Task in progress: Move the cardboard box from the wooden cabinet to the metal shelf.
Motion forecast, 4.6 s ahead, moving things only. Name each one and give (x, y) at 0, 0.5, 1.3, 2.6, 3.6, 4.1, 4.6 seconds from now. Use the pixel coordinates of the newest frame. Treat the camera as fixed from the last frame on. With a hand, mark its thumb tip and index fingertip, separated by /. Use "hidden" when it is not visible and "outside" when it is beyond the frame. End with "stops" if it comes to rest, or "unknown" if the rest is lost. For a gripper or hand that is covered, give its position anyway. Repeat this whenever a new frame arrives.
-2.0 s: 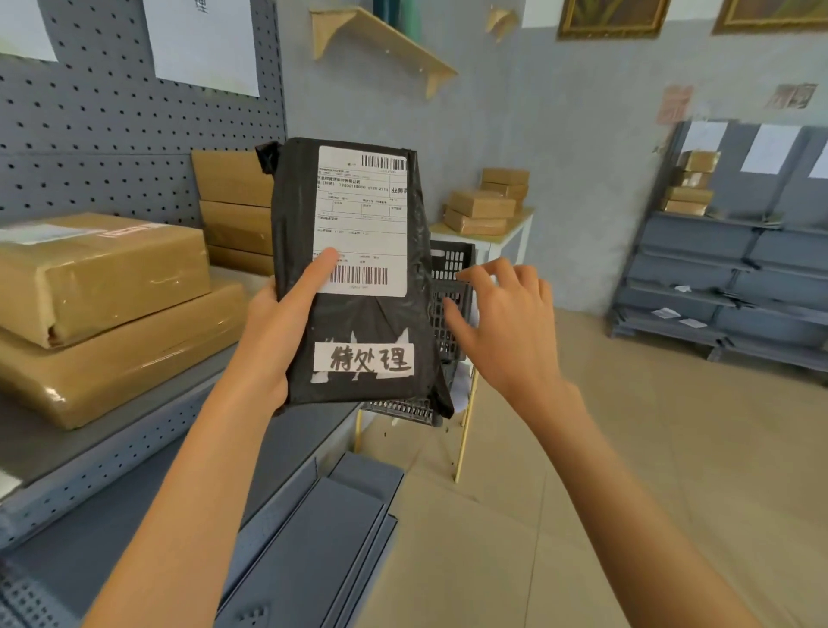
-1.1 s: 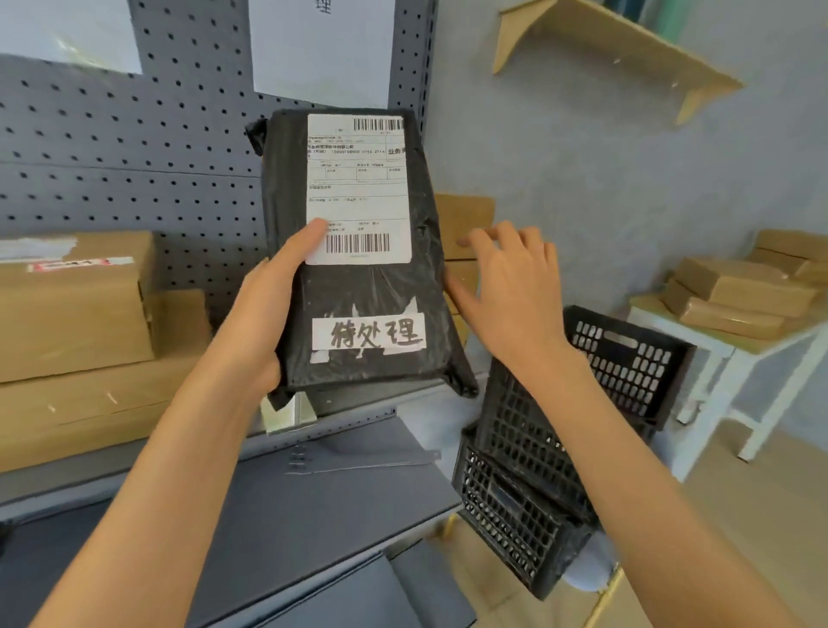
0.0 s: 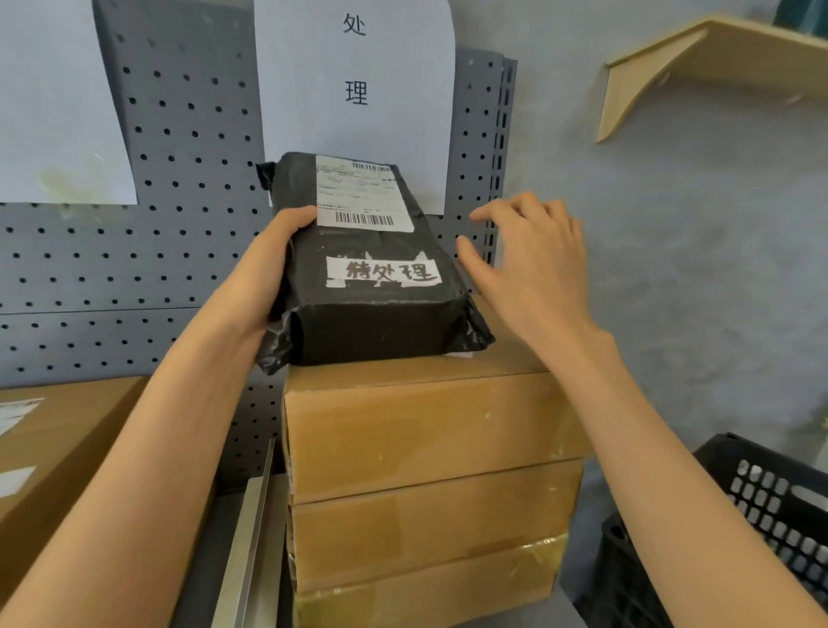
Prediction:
black plastic parcel with white handwritten tag: (369, 263) (374, 289) (379, 326) hidden hidden hidden hidden
left hand: (324, 204)/(351, 222) (311, 244)/(320, 258) (297, 333)/(258, 293) unknown
right hand: (461, 230)/(473, 210) (446, 240)/(458, 218) (496, 324)/(505, 291) unknown

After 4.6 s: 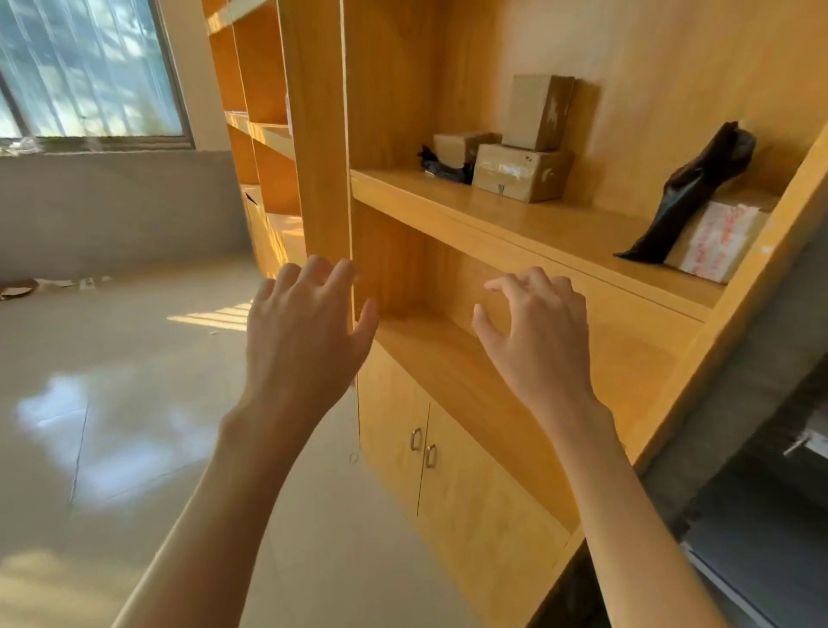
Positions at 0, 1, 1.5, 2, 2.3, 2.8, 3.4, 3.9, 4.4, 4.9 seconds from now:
small cardboard box with barcode label and red-edged sticker: (462, 149) (462, 149) (462, 149) (457, 147) (468, 153) (460, 134) (431, 144) (436, 136) (440, 143) (471, 158)
left hand: (375, 300)/(349, 280) (389, 172)/(384, 161) (406, 154)/(405, 146) (415, 144)/(415, 141) (419, 144)/(422, 144) (417, 142)/(419, 140) (409, 130)/(434, 131) (413, 159)/(419, 118) (423, 171)/(425, 117) (448, 190)/(456, 129)
right hand: (476, 304)/(487, 288) (440, 186)/(452, 181) (437, 158)/(450, 150) (445, 145)/(464, 121) (447, 154)/(474, 128) (442, 152)/(465, 107) (419, 169)/(432, 115) (434, 161)/(473, 113) (481, 179)/(500, 171) (523, 227)/(529, 220)

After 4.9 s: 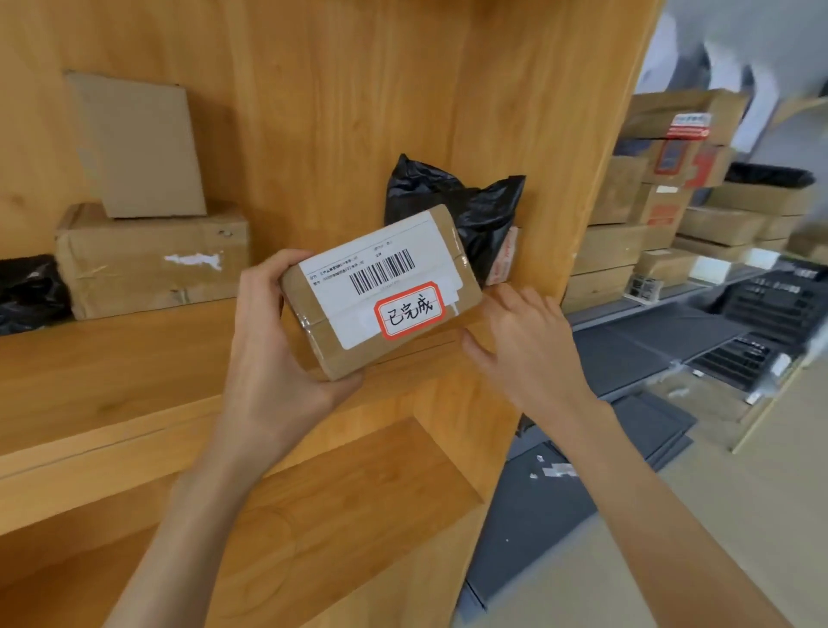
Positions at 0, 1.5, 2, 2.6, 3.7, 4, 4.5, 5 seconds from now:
small cardboard box with barcode label and red-edged sticker: (382, 291) (741, 172) (663, 107) (591, 119) (640, 132) (640, 132) hidden hidden
left hand: (374, 369)/(322, 252) (732, 214)/(728, 142) (651, 138)/(659, 73) (589, 131)/(575, 76) (642, 153)/(633, 130) (655, 231)/(646, 220) (725, 385)/(707, 370) (686, 532)/(668, 509)
right hand: (468, 337)/(483, 325) (731, 204)/(738, 201) (679, 125)/(676, 117) (619, 115)/(614, 109) (665, 154)/(661, 144) (683, 220)/(678, 212) (746, 351)/(734, 343) (692, 450)/(680, 428)

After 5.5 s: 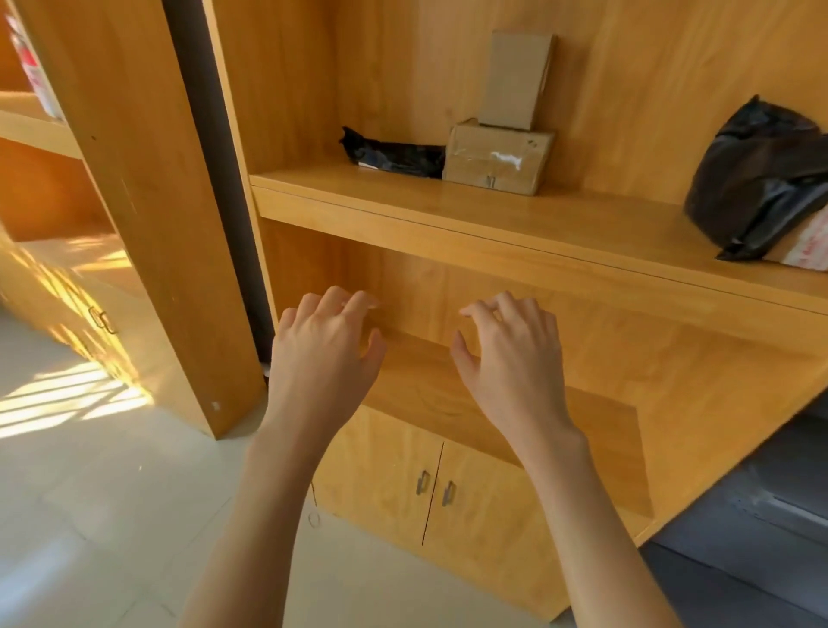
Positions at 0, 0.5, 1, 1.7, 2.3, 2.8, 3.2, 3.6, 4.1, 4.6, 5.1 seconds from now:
small cardboard box with large white shipping label: (517, 80) (517, 80) (517, 80) (528, 76) (488, 77) (469, 104) (493, 179) (473, 217) (451, 200) (450, 214) (607, 288)
left hand: (377, 328)/(367, 303) (394, 196)/(389, 178) (406, 133)/(406, 120) (421, 136)/(422, 131) (428, 124)/(428, 112) (430, 141)/(425, 87) (465, 231)/(451, 153) (422, 286)/(438, 180) (405, 265)/(398, 141) (409, 272)/(423, 169) (564, 353)/(577, 235)
right hand: (461, 334)/(470, 320) (458, 177)/(477, 144) (471, 89)/(533, 22) (483, 92)/(541, 26) (447, 87)/(518, 17) (423, 119)/(518, 42) (440, 196)/(577, 139) (462, 196)/(608, 204) (451, 184)/(526, 196) (424, 219)/(521, 217) (696, 398)/(747, 412)

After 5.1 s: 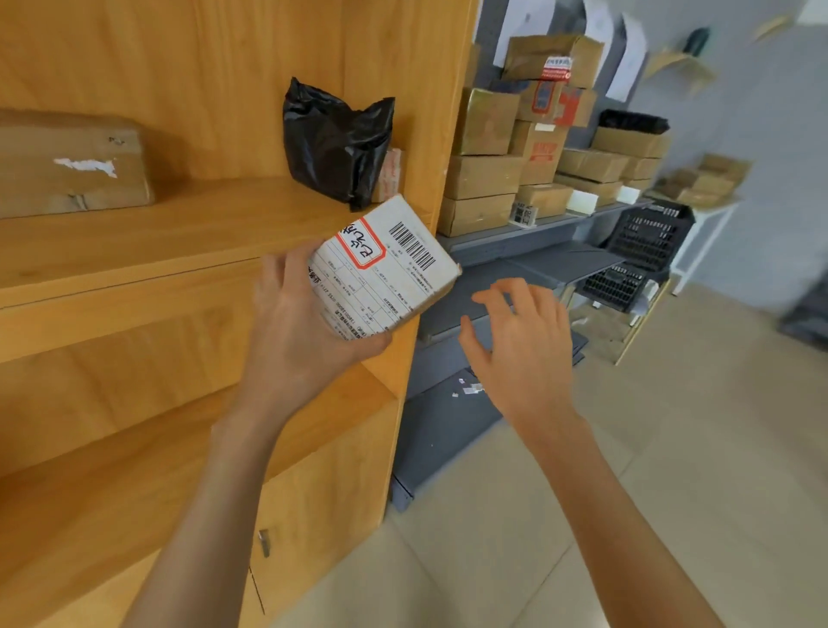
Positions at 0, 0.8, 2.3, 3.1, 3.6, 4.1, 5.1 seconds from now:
small cardboard box with large white shipping label: (382, 272) (540, 196) (462, 73) (465, 57) stops
left hand: (393, 338)/(331, 239) (590, 232)/(572, 157) (514, 52)/(496, 37) (514, 143)/(503, 136) (516, 274)/(508, 266) (524, 344)/(513, 334) (331, 244)/(315, 232)
right hand: (472, 312)/(482, 303) (619, 223)/(628, 218) (519, 74)/(517, 71) (533, 141)/(530, 139) (535, 260)/(536, 255) (538, 320)/(537, 313) (377, 196)/(377, 184)

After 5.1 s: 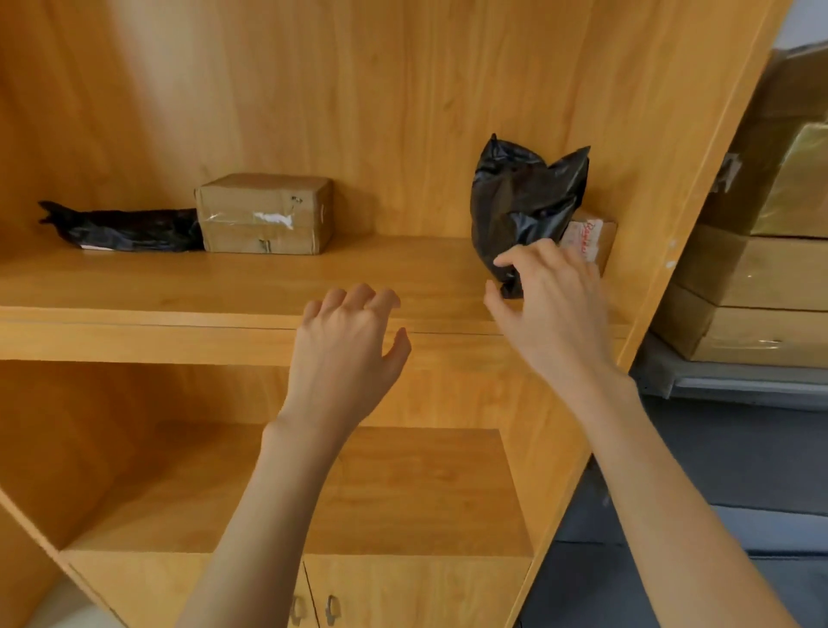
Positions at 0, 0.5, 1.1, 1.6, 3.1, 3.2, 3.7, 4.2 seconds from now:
black plastic parcel with red-edged sticker: (524, 207) (523, 211) (502, 219) (412, 160) (339, 159) (341, 153) (367, 111) (396, 153)
left hand: (398, 329)/(387, 309) (403, 232)/(387, 228) (394, 229)/(383, 222) (345, 125)/(325, 56) (321, 172)/(295, 78) (320, 165)/(308, 69) (328, 90)/(264, 71) (407, 162)/(384, 139)
right hand: (491, 278)/(503, 260) (473, 190)/(526, 132) (491, 211)/(492, 175) (434, 191)/(378, 128) (381, 147)/(398, 96) (379, 160)/(381, 115) (394, 111)/(410, 103) (463, 125)/(455, 134)

